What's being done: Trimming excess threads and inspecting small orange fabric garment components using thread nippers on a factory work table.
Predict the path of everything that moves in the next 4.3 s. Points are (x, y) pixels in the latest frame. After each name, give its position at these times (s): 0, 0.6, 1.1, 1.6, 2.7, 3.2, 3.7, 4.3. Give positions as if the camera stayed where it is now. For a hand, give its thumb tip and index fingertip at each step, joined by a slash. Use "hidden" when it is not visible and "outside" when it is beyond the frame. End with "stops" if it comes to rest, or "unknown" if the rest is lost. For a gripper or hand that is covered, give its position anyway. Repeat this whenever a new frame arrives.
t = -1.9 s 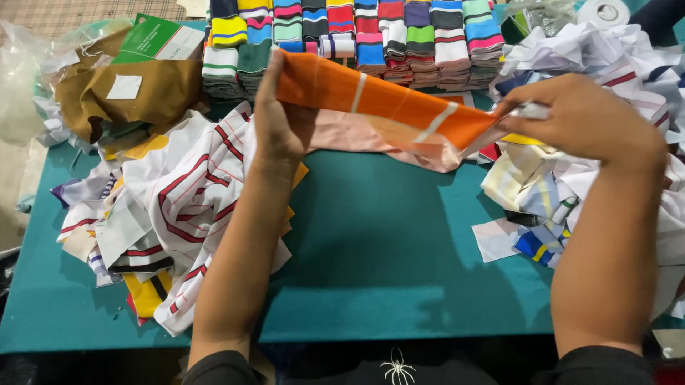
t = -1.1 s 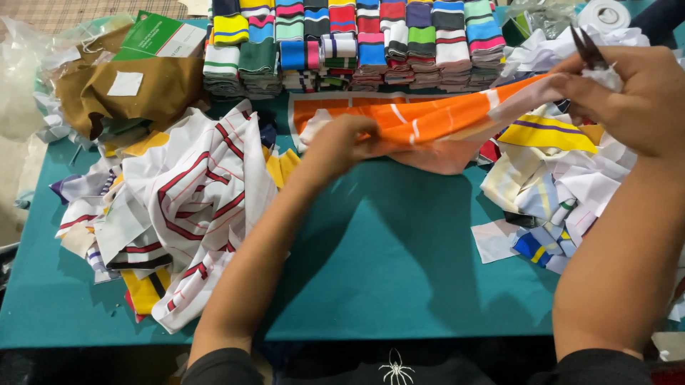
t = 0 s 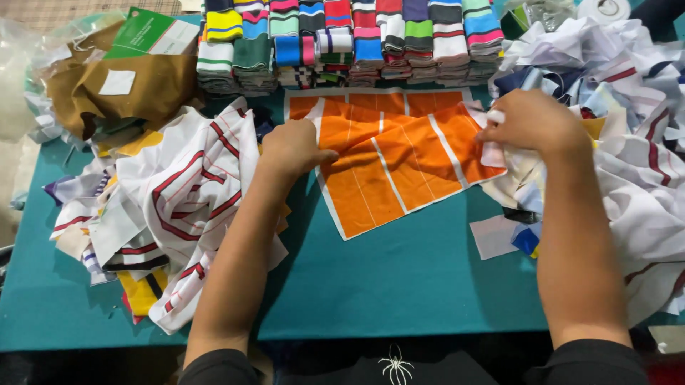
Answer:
orange fabric panel with white lines: (398, 158) (408, 140) (400, 140) (397, 131) (407, 132) (402, 128) (396, 133) (396, 136)
thread nippers: (495, 117) (501, 78) (409, 153) (432, 129) (429, 145) (438, 141) (430, 148) (413, 149)
left hand: (337, 154)/(311, 151) (351, 141)/(337, 105) (374, 168)/(328, 159) (369, 117)/(366, 115) (401, 147)/(388, 95) (411, 172)/(402, 170) (383, 158)/(373, 124) (372, 147)/(362, 114)
right hand: (475, 139)/(503, 132) (487, 88)/(505, 73) (408, 167)/(415, 151) (422, 131)/(426, 125) (401, 156)/(410, 170) (407, 148)/(420, 167) (404, 150)/(413, 171) (405, 147)/(396, 163)

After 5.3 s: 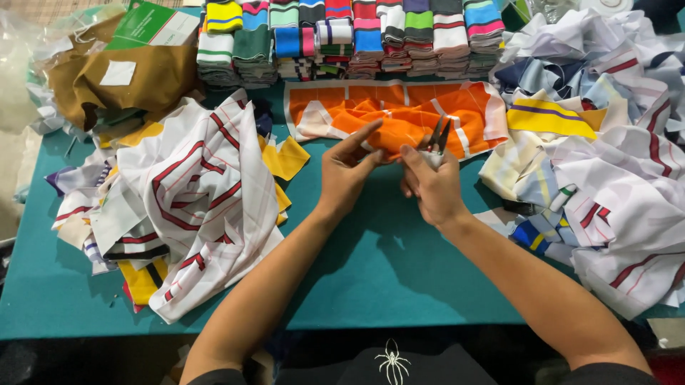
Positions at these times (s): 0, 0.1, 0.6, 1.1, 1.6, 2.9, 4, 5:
thread nippers: (437, 145) (441, 144) (417, 145) (394, 175) (392, 175) (399, 172) (415, 147) (415, 150)
left hand: (389, 151)/(378, 115) (392, 151)/(382, 118) (381, 147)/(369, 104) (375, 147)/(351, 93) (373, 150)/(354, 93) (379, 155)/(353, 90) (385, 125)/(382, 90) (394, 132)/(384, 85)
right hand: (405, 144)/(408, 165) (410, 142)/(415, 161) (428, 125)/(404, 172) (402, 159)/(380, 180) (403, 161)/(380, 187) (406, 151)/(386, 186) (426, 123)/(404, 163) (426, 125)/(404, 168)

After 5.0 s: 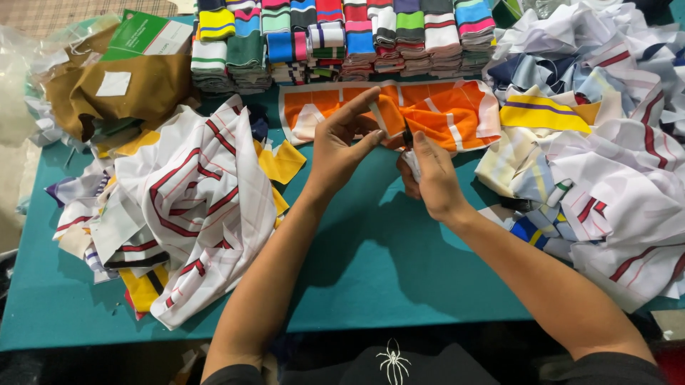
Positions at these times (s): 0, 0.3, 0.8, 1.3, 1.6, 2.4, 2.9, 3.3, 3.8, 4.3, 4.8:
left hand: (388, 133)/(376, 86) (384, 133)/(370, 81) (386, 132)/(372, 82) (391, 139)/(380, 85) (390, 136)/(374, 84) (400, 144)/(386, 90) (395, 135)/(380, 86) stops
right hand: (419, 125)/(399, 168) (408, 136)/(392, 179) (405, 132)/(393, 177) (408, 136)/(396, 174) (408, 136)/(401, 175) (411, 132)/(395, 160) (409, 136)/(395, 166) (405, 137)/(397, 169) (409, 133)/(396, 163) stops

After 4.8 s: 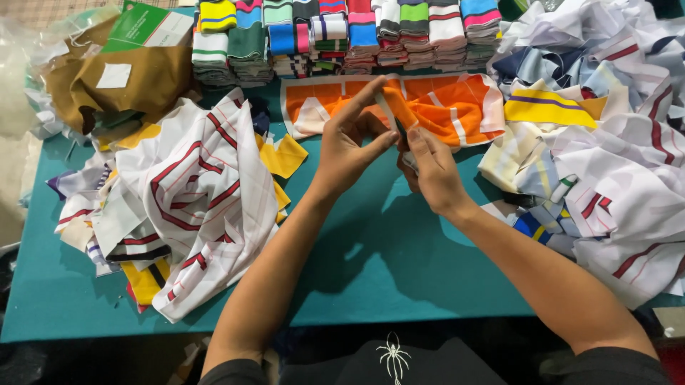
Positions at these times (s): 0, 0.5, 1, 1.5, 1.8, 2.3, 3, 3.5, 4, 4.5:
orange fabric panel with white lines: (406, 111) (409, 113) (409, 112) (411, 112) (412, 114) (408, 114) (393, 116) (391, 121) (397, 125) (389, 115)
thread nippers: (406, 148) (411, 151) (410, 149) (414, 148) (413, 150) (409, 148) (419, 128) (437, 120) (464, 99) (445, 92)
left hand: (396, 134)/(379, 79) (403, 147)/(397, 89) (401, 144)/(393, 81) (404, 152)/(400, 90) (403, 154)/(402, 94) (396, 148)/(393, 89) (359, 116)/(369, 95) (335, 130)/(350, 111) (344, 132)/(362, 110) (367, 133)/(379, 103)
right hand: (415, 125)/(402, 160) (419, 126)/(402, 157) (417, 124)/(406, 158) (424, 122)/(411, 158) (422, 123)/(411, 160) (414, 121)/(403, 161) (416, 135)/(418, 123) (443, 134)/(440, 122) (463, 103)/(459, 88) (436, 92)/(441, 79)

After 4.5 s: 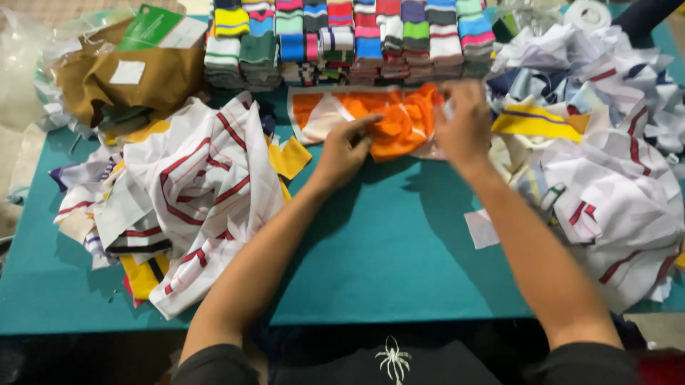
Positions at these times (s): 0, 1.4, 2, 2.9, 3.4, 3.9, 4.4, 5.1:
orange fabric panel with white lines: (393, 125) (398, 124) (405, 119) stops
thread nippers: (446, 106) (440, 112) (403, 156) (391, 152) stops
left hand: (372, 140)/(385, 112) (366, 127)/(380, 111) (377, 132)/(380, 110) (378, 133)/(375, 97) (389, 146)/(384, 98) (388, 148)/(384, 101) stops
right hand: (437, 106)/(442, 94) (434, 116)/(443, 111) (394, 131)/(396, 159) (393, 129)/(396, 171) stops

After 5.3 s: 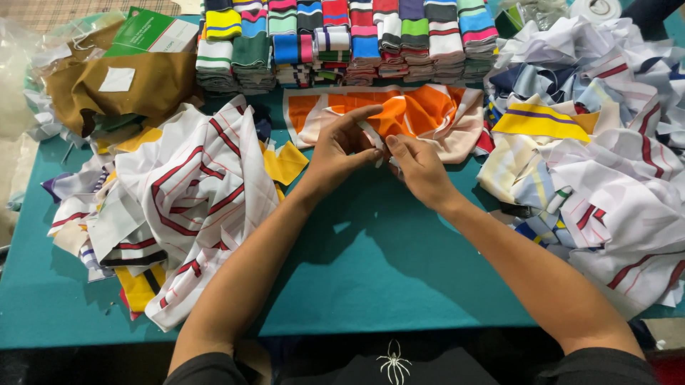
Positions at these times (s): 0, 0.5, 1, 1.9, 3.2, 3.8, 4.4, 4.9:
left hand: (385, 154)/(381, 102) (388, 159)/(385, 100) (386, 159)/(384, 104) (361, 130)/(362, 96) (378, 158)/(375, 90) (377, 157)/(374, 93) (377, 157)/(378, 95) (375, 149)/(373, 92)

